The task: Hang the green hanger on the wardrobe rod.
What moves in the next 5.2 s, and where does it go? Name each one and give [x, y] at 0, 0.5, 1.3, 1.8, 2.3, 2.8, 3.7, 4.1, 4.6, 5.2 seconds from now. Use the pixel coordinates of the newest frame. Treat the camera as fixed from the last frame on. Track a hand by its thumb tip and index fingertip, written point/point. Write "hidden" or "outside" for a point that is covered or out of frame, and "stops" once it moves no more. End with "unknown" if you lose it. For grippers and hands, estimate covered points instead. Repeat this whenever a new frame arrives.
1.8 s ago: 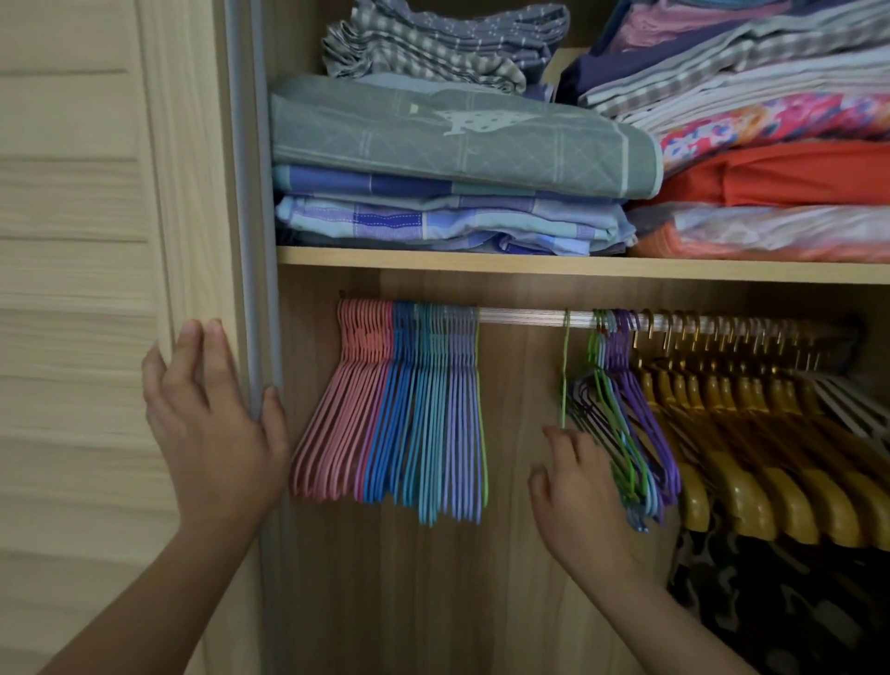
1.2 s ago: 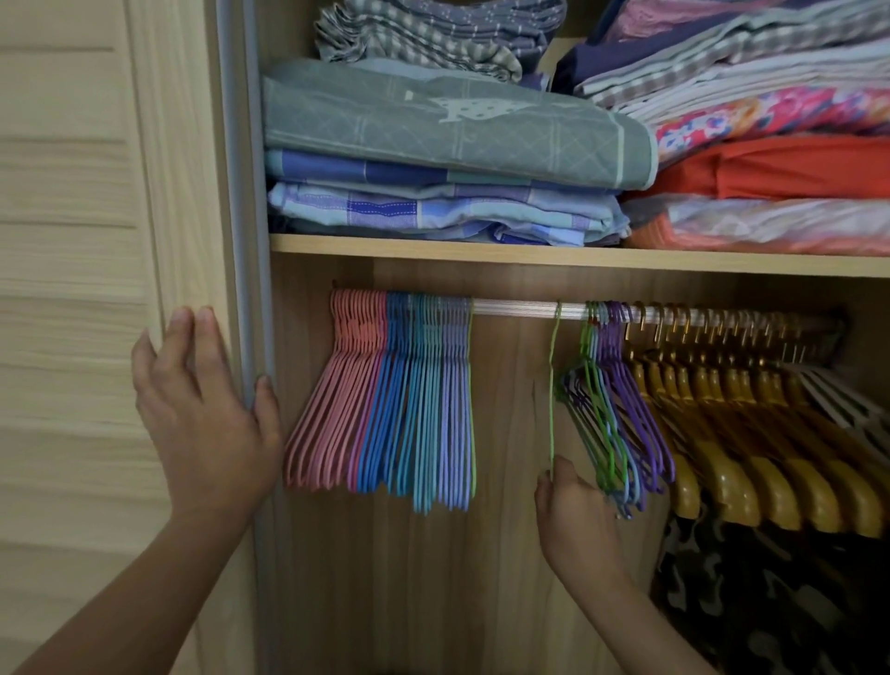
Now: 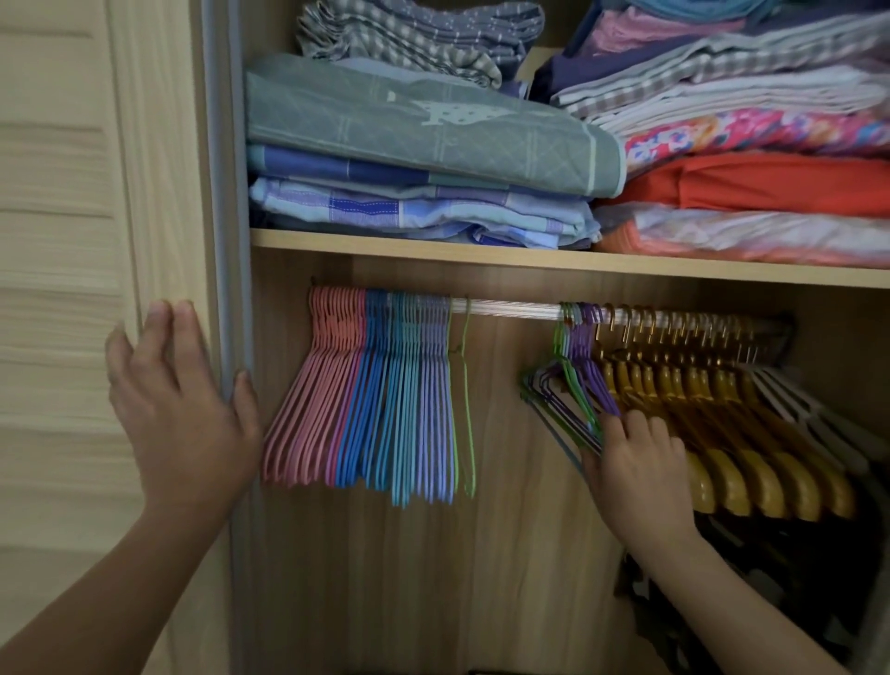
green wire hanger: [576, 390] [580, 384] outside outside outside outside outside [511, 421] [483, 396] [481, 391]
left hand: [235, 369]/[173, 306] [235, 369]/[172, 306] outside outside outside outside [371, 667]/[391, 647] [286, 395]/[285, 344] [226, 356]/[249, 310] [225, 361]/[247, 325]
right hand: [595, 454]/[611, 436] [607, 423]/[605, 439] outside outside outside outside outside [554, 508]/[541, 529] [509, 463]/[499, 483] [496, 440]/[485, 460]

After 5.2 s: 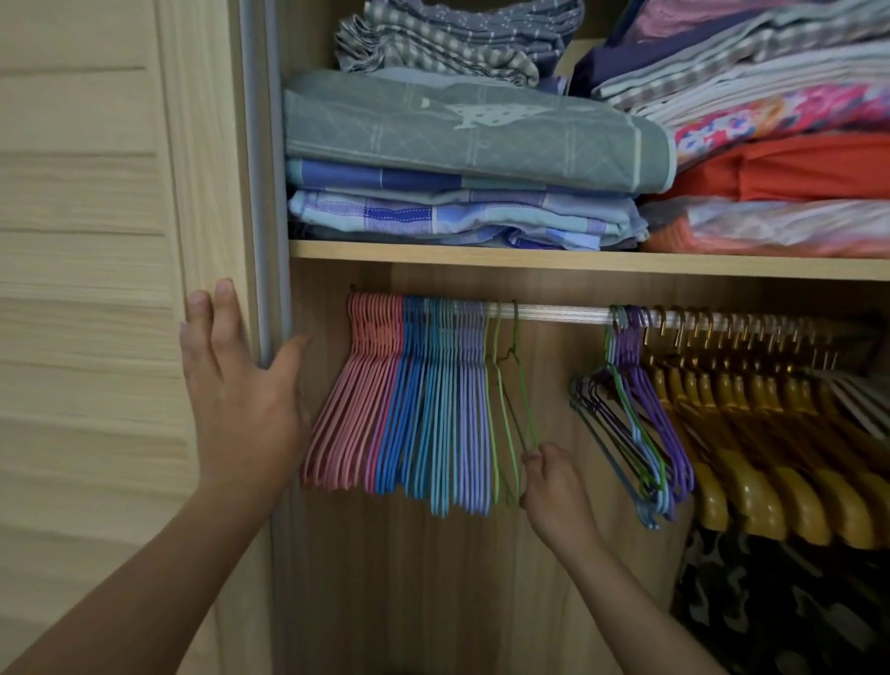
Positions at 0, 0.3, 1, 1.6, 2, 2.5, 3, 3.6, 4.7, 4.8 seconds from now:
green wire hanger: [520, 398] [506, 397] [498, 413] stops
green wire hanger: [637, 415] [637, 415] [637, 415] [606, 376] [529, 562] outside outside outside outside outside
left hand: [265, 369]/[287, 334] [268, 370]/[288, 339] [275, 367]/[287, 345] [278, 371]/[288, 365] [279, 354]/[279, 366] outside outside outside outside outside
right hand: [535, 451]/[524, 472] [518, 449]/[510, 467] [652, 486]/[665, 462] [614, 399]/[605, 394] [576, 502]/[570, 505] outside outside outside outside outside

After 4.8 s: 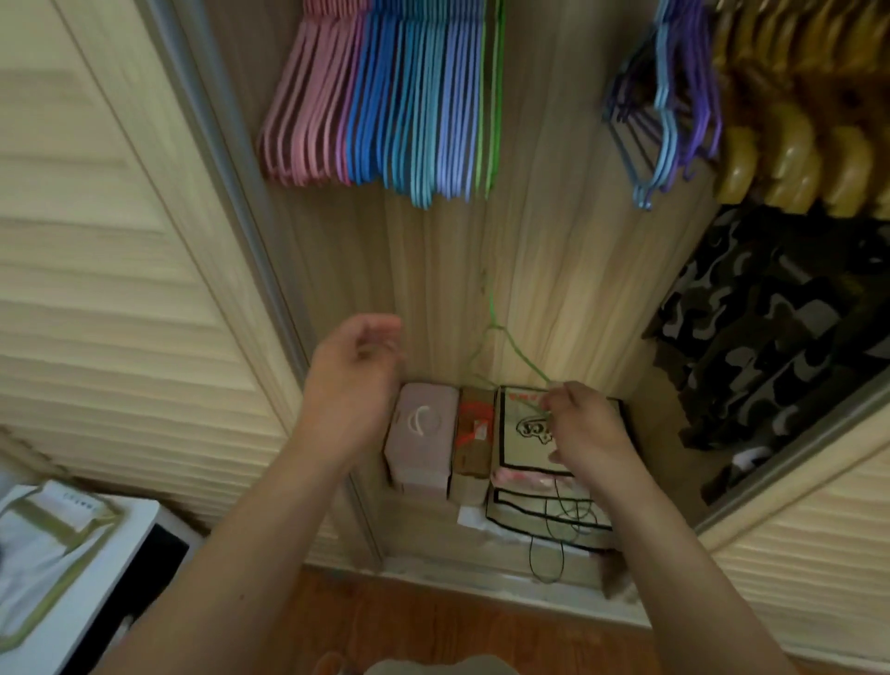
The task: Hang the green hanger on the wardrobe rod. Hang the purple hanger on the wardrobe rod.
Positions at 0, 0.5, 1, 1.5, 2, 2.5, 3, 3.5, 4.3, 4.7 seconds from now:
green wire hanger: [506, 362] [558, 75] [537, 76] [512, 92] [511, 112] stops
purple wire hanger: hidden hidden hidden hidden hidden hidden [728, 5] [728, 5] [724, 8] [664, 191]
left hand: [392, 352]/[409, 329] outside outside outside outside outside outside outside outside outside
right hand: [552, 389]/[537, 418] [621, 94]/[584, 136] [548, 111]/[532, 143] [506, 116]/[503, 146] [672, 135]/[675, 121] [673, 135]/[681, 120] [699, 139]/[694, 137] [689, 83]/[699, 81] outside/[746, 2] [767, 66]/[766, 62]

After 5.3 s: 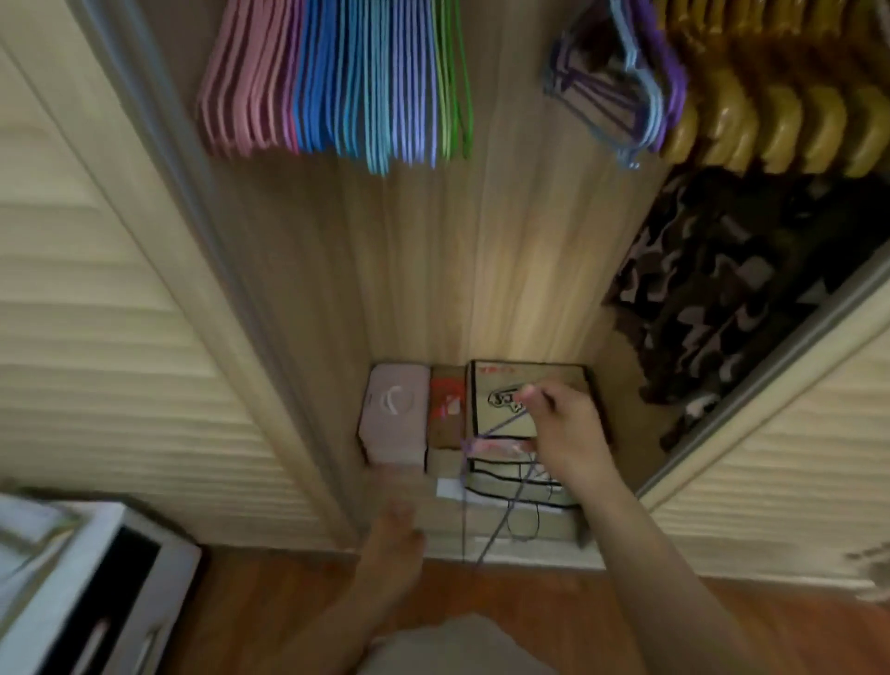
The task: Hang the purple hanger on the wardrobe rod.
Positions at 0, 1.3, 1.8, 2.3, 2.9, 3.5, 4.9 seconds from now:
purple wire hanger: [489, 466] [415, 428] [405, 418] [452, 354] [530, 32] [461, 172] [501, 65]
left hand: [400, 480]/[415, 462] [453, 436]/[472, 443] [459, 422]/[470, 442] [380, 332]/[398, 324] outside outside outside
right hand: [523, 378]/[520, 411] [454, 438]/[435, 463] [442, 450]/[436, 470] [530, 378]/[510, 393] [539, 76]/[514, 90] [492, 117]/[470, 134] [514, 103]/[522, 31]

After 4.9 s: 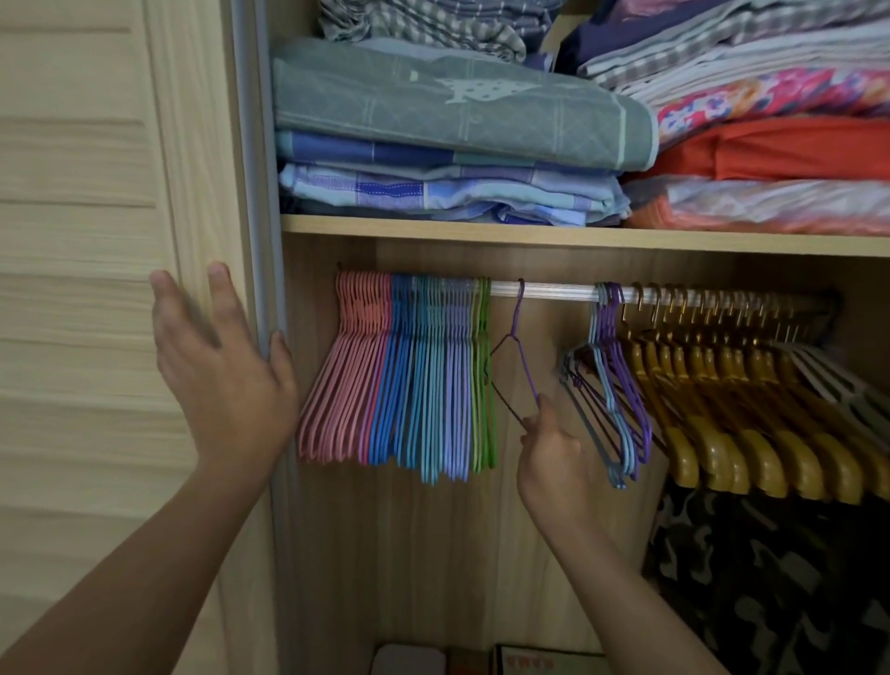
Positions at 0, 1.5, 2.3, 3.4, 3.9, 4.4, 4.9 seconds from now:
purple wire hanger: [516, 369] [493, 385] stops
purple wire hanger: [633, 383] [638, 388] [638, 386] outside outside outside outside
left hand: [271, 333]/[209, 266] [268, 339]/[210, 283] [269, 341]/[210, 285] outside outside outside outside
right hand: [542, 441]/[543, 394] [660, 418]/[667, 409] [672, 356]/[669, 346] outside outside outside outside

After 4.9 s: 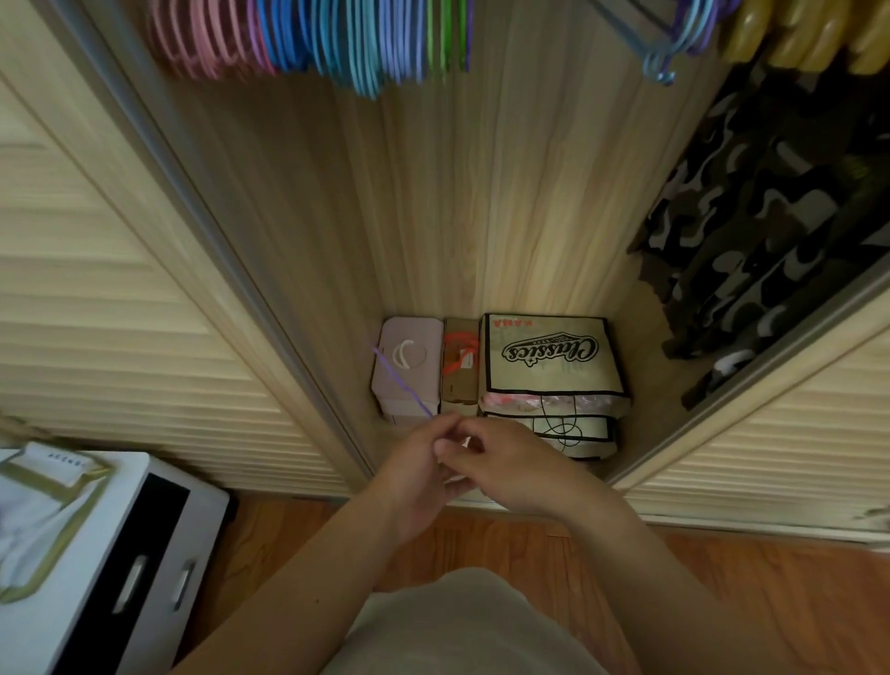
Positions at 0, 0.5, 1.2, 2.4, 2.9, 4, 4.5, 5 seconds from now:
purple wire hanger: [414, 399] [465, 371] outside outside stops
purple wire hanger: hidden hidden hidden hidden hidden hidden outside [413, 442]
left hand: [460, 414]/[487, 428] [475, 402]/[490, 393] outside outside outside outside outside [361, 482]/[364, 488]
right hand: [434, 439]/[436, 448] [495, 386]/[488, 406] outside outside outside outside [653, 178]/[637, 171] [508, 379]/[483, 373]

